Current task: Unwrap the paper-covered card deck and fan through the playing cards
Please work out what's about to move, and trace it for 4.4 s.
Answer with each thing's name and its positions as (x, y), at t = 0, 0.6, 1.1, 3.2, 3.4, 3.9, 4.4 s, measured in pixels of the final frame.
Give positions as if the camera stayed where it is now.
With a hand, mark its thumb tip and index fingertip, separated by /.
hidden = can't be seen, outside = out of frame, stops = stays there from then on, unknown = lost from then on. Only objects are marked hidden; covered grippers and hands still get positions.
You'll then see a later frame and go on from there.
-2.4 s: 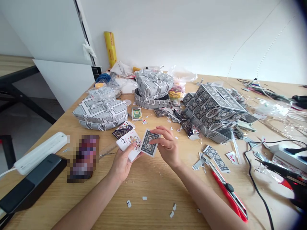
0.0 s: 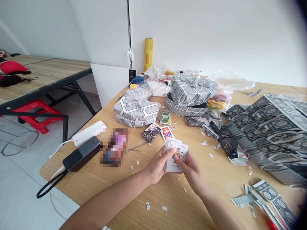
deck of playing cards: (176, 157) (167, 155) (166, 150) (165, 151) (163, 149) stops
joker playing card: hidden hidden (178, 153) (174, 156) (171, 154) (182, 158) (183, 156)
left hand: (175, 148)/(178, 147) (172, 149)/(172, 148) (173, 151)/(172, 145) (166, 147)/(166, 146) (171, 152)/(170, 146) (173, 152)/(171, 146) (172, 149)/(168, 145)
right hand: (175, 154)/(172, 148) (170, 155)/(169, 152) (175, 152)/(172, 151) (148, 165)/(145, 157) (178, 156)/(183, 151) (183, 155)/(178, 155) (183, 158)/(180, 152)

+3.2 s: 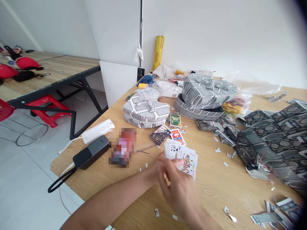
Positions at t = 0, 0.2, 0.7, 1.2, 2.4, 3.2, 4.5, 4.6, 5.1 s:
deck of playing cards: (177, 156) (175, 154) (174, 154) (173, 152) (180, 159) (187, 139) (183, 140) stops
joker playing card: (188, 163) (184, 160) (196, 165) (197, 164) (189, 143) (211, 141) (196, 148) (199, 149) (192, 155)
king of spades card: hidden hidden hidden (187, 162) (183, 146) (203, 146) (181, 157) (182, 158) (183, 163)
black card box: (160, 135) (160, 135) (160, 135) (160, 135) (160, 135) (169, 127) stops
left hand: (179, 153)/(178, 151) (185, 158)/(182, 151) (187, 159)/(183, 152) (186, 156)/(179, 150) (174, 161)/(177, 157) (185, 144)/(185, 131) (189, 154)/(184, 149) (190, 154)/(184, 149) (185, 151)/(187, 150)
right hand: (160, 170)/(156, 162) (192, 163)/(197, 158) (198, 163)/(191, 162) (198, 166)/(193, 158) (189, 143)/(184, 140) (212, 140)/(205, 139) (196, 151)/(191, 148) (201, 151)/(194, 144) (197, 155)/(189, 146)

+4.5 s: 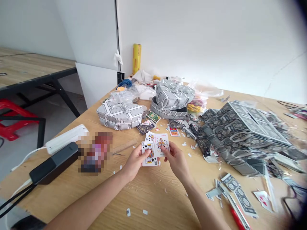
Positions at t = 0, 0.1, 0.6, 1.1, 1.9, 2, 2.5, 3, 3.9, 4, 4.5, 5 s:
joker playing card: (162, 144) (164, 145) (158, 151) (156, 153) (155, 154) (155, 154) (153, 154) (153, 151) stops
king of spades card: (149, 154) (149, 154) (149, 159) (150, 162) (152, 162) (152, 163) (150, 164) (151, 160) stops
left hand: (154, 149)/(153, 146) (155, 150)/(153, 146) (150, 147)/(155, 147) (155, 153)/(157, 151) (156, 154)/(154, 147) (155, 153)/(154, 148) (155, 151)/(155, 149) (95, 160)/(95, 148) (89, 164)/(90, 152) (88, 165)/(89, 152) (92, 162)/(94, 149) (84, 168)/(85, 154)
right hand: (161, 146)/(160, 144) (164, 146)/(162, 141) (162, 150)/(156, 143) (158, 151)/(157, 147) (158, 149)/(159, 152) (158, 150)/(159, 152) (155, 151)/(156, 150) (155, 149)/(156, 152) stops

